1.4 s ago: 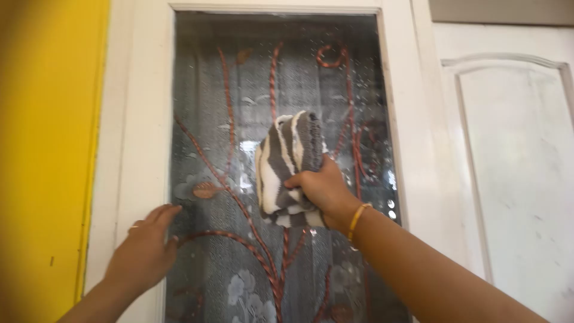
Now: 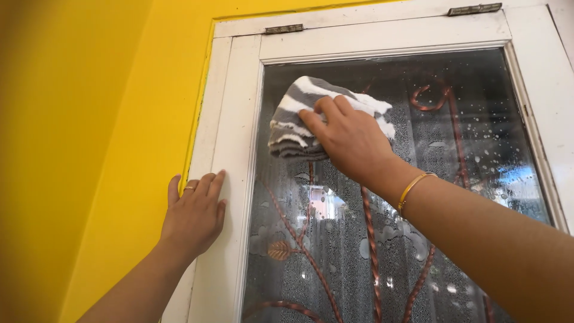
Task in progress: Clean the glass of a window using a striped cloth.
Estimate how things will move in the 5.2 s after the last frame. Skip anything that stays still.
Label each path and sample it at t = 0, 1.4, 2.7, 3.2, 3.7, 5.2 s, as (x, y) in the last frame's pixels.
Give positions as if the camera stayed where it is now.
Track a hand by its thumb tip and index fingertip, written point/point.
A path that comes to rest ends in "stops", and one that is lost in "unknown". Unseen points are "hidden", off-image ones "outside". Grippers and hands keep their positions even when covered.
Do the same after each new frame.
grey and white striped cloth: (325, 117) (334, 96) (339, 65) (283, 108) (324, 74) (472, 80)
left hand: (222, 203)/(219, 173) (228, 184)/(223, 158) (210, 175)/(215, 157) (202, 165)/(195, 136) (204, 159)/(199, 130) (200, 165)/(193, 138)
right hand: (328, 131)/(305, 110) (344, 115)/(322, 85) (329, 92)/(314, 66) (299, 127)/(259, 122) (303, 101)/(298, 65) (442, 112)/(441, 66)

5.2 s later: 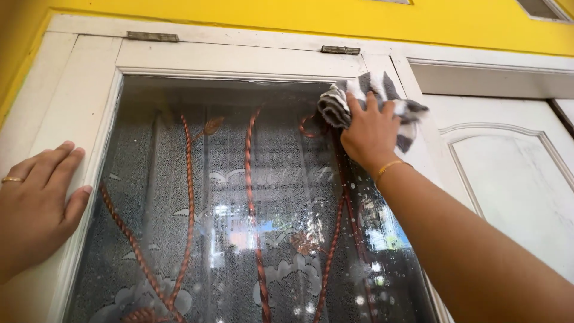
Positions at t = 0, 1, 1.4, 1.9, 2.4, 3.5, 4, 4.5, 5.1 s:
grey and white striped cloth: (372, 108) (143, 112) (205, 127) (366, 109) (367, 137) (173, 190) (324, 161) (389, 178) (219, 165)
left hand: (84, 185)/(75, 150) (77, 188)/(63, 148) (63, 185)/(54, 147) unknown
right hand: (352, 134)/(350, 93) (121, 133)/(96, 123) (198, 143)/(162, 135) (366, 134)/(332, 107) (348, 149)/(342, 120) (173, 224)/(126, 207) (322, 201)/(298, 157) (363, 189)/(369, 151) (179, 204)/(194, 144)

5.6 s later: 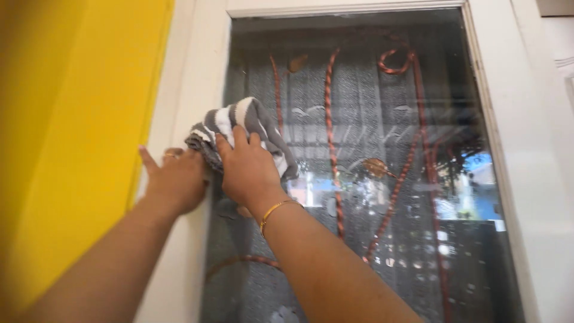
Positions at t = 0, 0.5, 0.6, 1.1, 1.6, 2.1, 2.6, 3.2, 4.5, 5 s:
grey and white striped cloth: (242, 139) (296, 140) (318, 136) (464, 127) (451, 138) (262, 160) (228, 176) (265, 183) (468, 212) (392, 207)
left hand: (201, 182)/(197, 163) (178, 180)/(185, 144) (179, 175)/(181, 150) (177, 191)/(177, 154) (191, 189)/(203, 151) (194, 188)/(199, 147) (194, 185)/(188, 150) (196, 196)/(188, 164) (163, 255)/(179, 213) (165, 256)/(183, 209)
right hand: (232, 170)/(222, 135) (297, 169)/(275, 148) (319, 165)/(298, 140) (444, 146)/(442, 121) (413, 145)/(441, 118) (245, 173)/(252, 145) (210, 190)/(216, 159) (255, 193)/(249, 168) (427, 233)/(452, 199) (364, 231)/(381, 187)

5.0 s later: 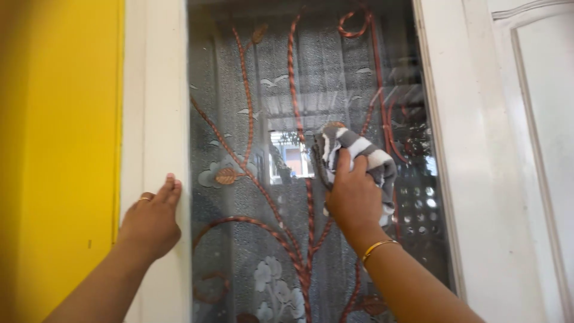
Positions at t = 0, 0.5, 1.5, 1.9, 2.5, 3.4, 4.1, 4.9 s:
grey and white striped cloth: (355, 167) (253, 181) (234, 207) (314, 202) (416, 194) (259, 207) (231, 222) (399, 235)
left hand: (165, 223)/(175, 183) (159, 220)/(174, 180) (184, 222)/(176, 181) (284, 216)/(298, 180) (403, 223)/(409, 193) (237, 223)/(240, 206) (210, 253)/(207, 226) (378, 258)/(374, 232)
right hand: (333, 188)/(346, 151) (244, 192)/(243, 164) (229, 220)/(217, 198) (303, 216)/(298, 194) (413, 234)/(412, 205) (263, 241)/(245, 215) (245, 247)/(217, 235) (421, 271)/(390, 239)

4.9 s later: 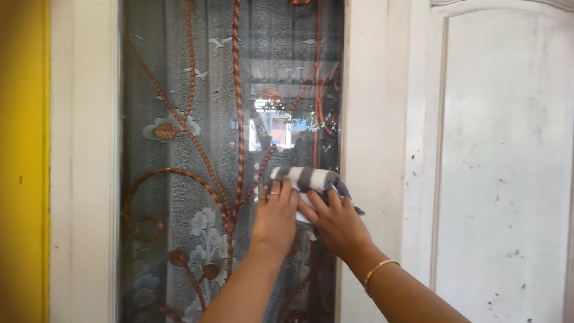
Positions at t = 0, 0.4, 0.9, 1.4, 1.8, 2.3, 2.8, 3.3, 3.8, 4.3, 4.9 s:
grey and white striped cloth: (309, 192) (314, 202) (270, 212) (184, 197) (160, 191) (210, 203) (315, 222) (308, 235) (231, 259) (176, 261) (231, 279)
left hand: (289, 210)/(290, 188) (294, 223)/(301, 195) (244, 231)/(255, 205) (154, 228)/(161, 199) (137, 230)/(130, 190) (205, 232)/(196, 194) (306, 246)/(308, 211) (291, 257)/(303, 224) (210, 283)/(217, 248) (148, 293)/(150, 258) (223, 316)/(220, 286)
right hand: (321, 221)/(299, 194) (318, 228)/(318, 201) (272, 240)/(273, 207) (188, 220)/(171, 195) (158, 222)/(130, 184) (219, 229)/(203, 194) (323, 253)/(317, 213) (299, 269)/(311, 228) (233, 285)/(223, 246) (173, 293)/(150, 254) (249, 310)/(233, 284)

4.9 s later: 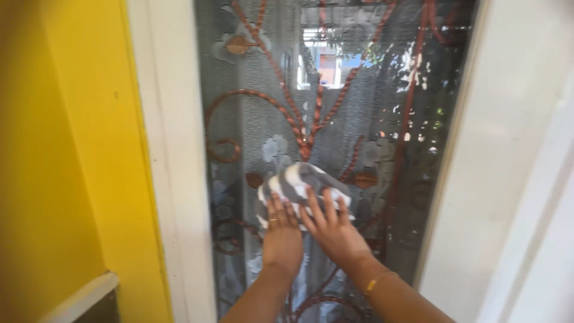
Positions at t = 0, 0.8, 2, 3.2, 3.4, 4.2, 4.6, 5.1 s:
grey and white striped cloth: (303, 197) (375, 213) (252, 223) (406, 288) (386, 286) (236, 268) (250, 282) (334, 303)
left hand: (294, 226)/(292, 201) (352, 232)/(364, 206) (234, 248)/(234, 221) (380, 311)/(388, 281) (355, 306)/(367, 281) (213, 295)/(224, 264) (232, 316)/(234, 287) outside/(317, 309)
right hand: (320, 226)/(306, 202) (378, 246)/(377, 228) (254, 248)/(238, 227) outside/(397, 293) outside/(374, 286) (239, 304)/(231, 276) (255, 314)/(243, 298) outside/(330, 316)

